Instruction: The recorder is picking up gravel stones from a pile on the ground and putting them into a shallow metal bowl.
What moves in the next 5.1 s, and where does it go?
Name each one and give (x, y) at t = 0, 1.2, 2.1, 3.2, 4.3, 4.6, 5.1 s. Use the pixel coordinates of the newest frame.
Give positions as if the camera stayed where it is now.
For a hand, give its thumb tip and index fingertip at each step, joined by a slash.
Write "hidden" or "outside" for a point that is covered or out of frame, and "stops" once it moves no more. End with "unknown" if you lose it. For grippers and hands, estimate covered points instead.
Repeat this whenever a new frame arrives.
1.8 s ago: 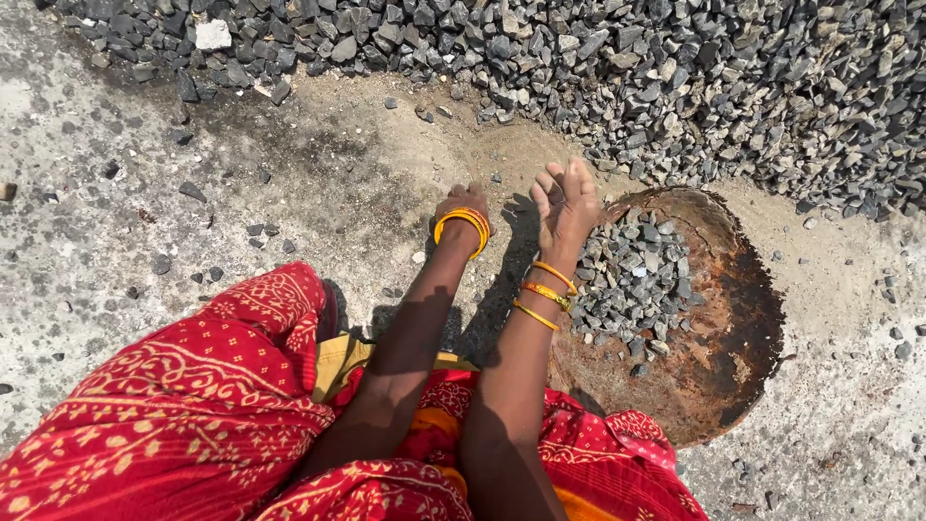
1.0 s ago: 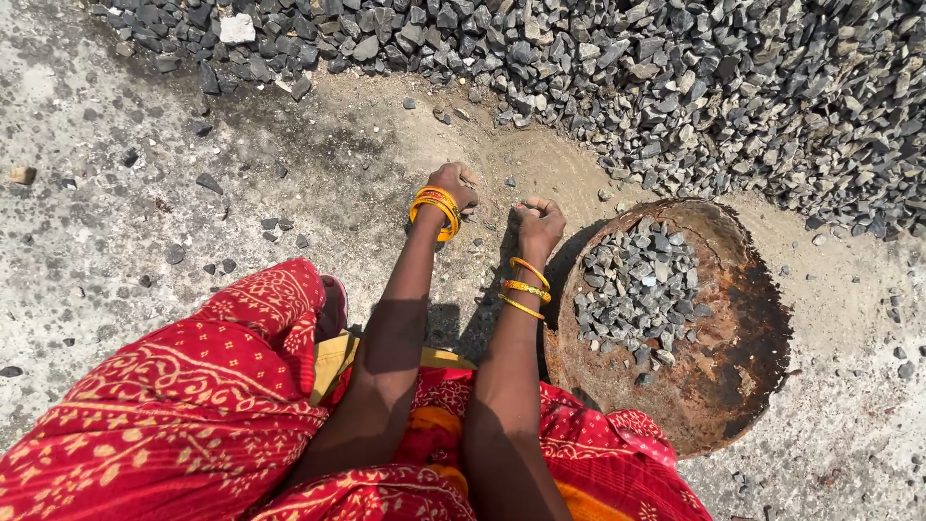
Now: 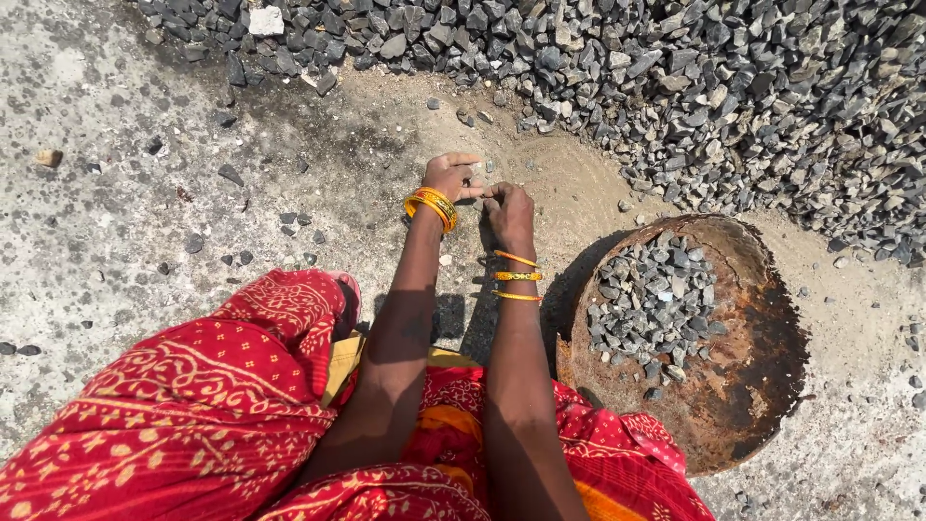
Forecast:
handful of small gray stones: (472, 177) hidden (489, 184) hidden (496, 184) (505, 177) (522, 188)
left hand: (468, 172)/(478, 160) (488, 176)/(484, 164) (492, 174)/(496, 168) (500, 220)/(497, 210) (504, 163)/(506, 165) (503, 155)/(510, 158) (534, 139)/(546, 141)
right hand: (487, 202)/(490, 195) (507, 201)/(511, 195) (500, 205)/(508, 195) (546, 208)/(551, 209) (501, 221)/(508, 212) (512, 199)/(508, 195) (555, 181)/(531, 172)

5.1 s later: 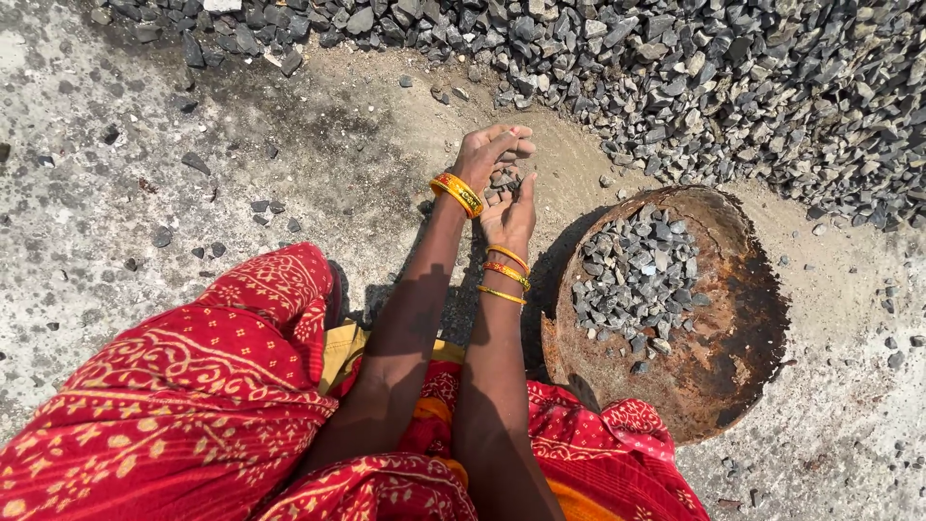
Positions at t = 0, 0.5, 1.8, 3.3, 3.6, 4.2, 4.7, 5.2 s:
handful of small gray stones: (503, 181) (575, 160) hidden hidden hidden hidden hidden hidden
handful of gray gravel: hidden hidden hidden (521, 144) (523, 148) (482, 164) (501, 174) (515, 173)
left hand: (515, 131)/(527, 132) (508, 131)/(518, 124) (211, 38)/(162, 55) unknown
right hand: (536, 173)/(512, 164) (602, 156)/(591, 140) (458, 191)/(518, 165) (468, 192)/(528, 164) (466, 196)/(529, 164) (533, 177)/(564, 171) (506, 190)/(510, 164) (519, 186)/(529, 160)

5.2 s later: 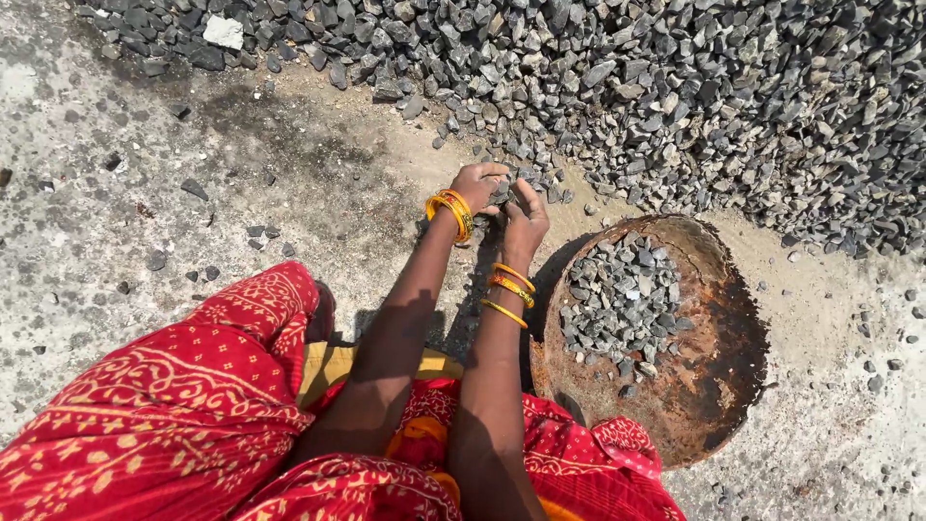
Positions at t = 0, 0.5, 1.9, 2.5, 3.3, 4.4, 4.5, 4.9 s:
handful of gray gravel: (505, 194) (518, 197) (621, 268) hidden hidden hidden hidden hidden
handful of gray gravel: hidden hidden (501, 210) (501, 210) (501, 227) (685, 246) (696, 260) hidden
left hand: (496, 184)/(508, 173) (518, 172)/(520, 166) (690, 229)/(705, 201) (487, 193)/(466, 179) (511, 193)/(498, 196) (569, 182)/(564, 179) (566, 181)/(562, 177) (546, 173)/(542, 167)
right hand: (510, 206)/(518, 181) (546, 196)/(541, 179) (698, 298)/(684, 242) (527, 194)/(533, 189) (507, 204)/(501, 202) (710, 267)/(701, 203) (723, 282)/(729, 220) (708, 252)/(713, 217)

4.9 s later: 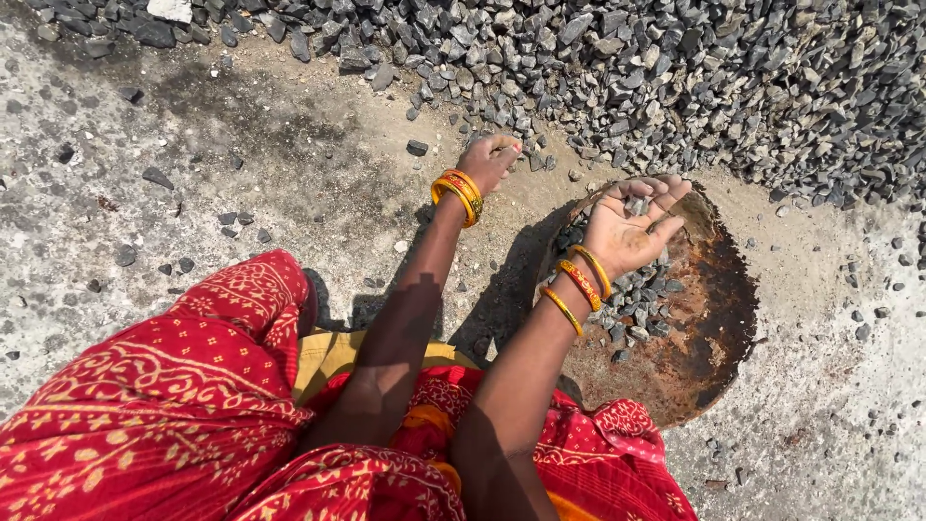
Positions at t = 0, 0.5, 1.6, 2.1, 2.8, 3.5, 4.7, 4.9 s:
dark gray stone: (417, 148) (417, 148) (417, 148) hidden hidden (627, 176) hidden hidden
left hand: (517, 148)/(513, 142) (452, 167)/(431, 164) (666, 249)/(691, 211) (424, 147)/(418, 124) (445, 182)/(434, 173) (615, 193)/(621, 186) (480, 154)/(483, 152) (480, 146)/(488, 139)
right hand: (685, 219)/(688, 183) (489, 170)/(487, 168) (755, 232)/(765, 230) (465, 167)/(486, 152) (447, 185)/(443, 192) (663, 164)/(644, 189) (488, 177)/(491, 155) (498, 168)/(502, 151)

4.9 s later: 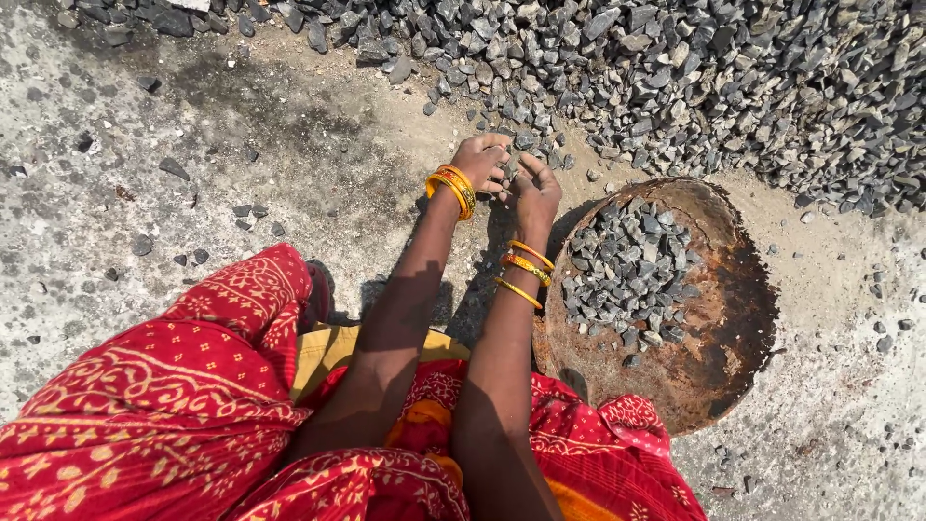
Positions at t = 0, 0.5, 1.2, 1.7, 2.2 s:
handful of gray gravel: (511, 169) (575, 162) hidden hidden hidden
left hand: (500, 150)/(508, 143) (558, 134)/(566, 121) (501, 145)/(496, 138) (500, 173)/(485, 166) (500, 156)/(498, 159)
right hand: (519, 174)/(523, 156) (587, 168)/(599, 151) (597, 172)/(606, 155) (504, 193)/(507, 177) (500, 170)/(500, 157)

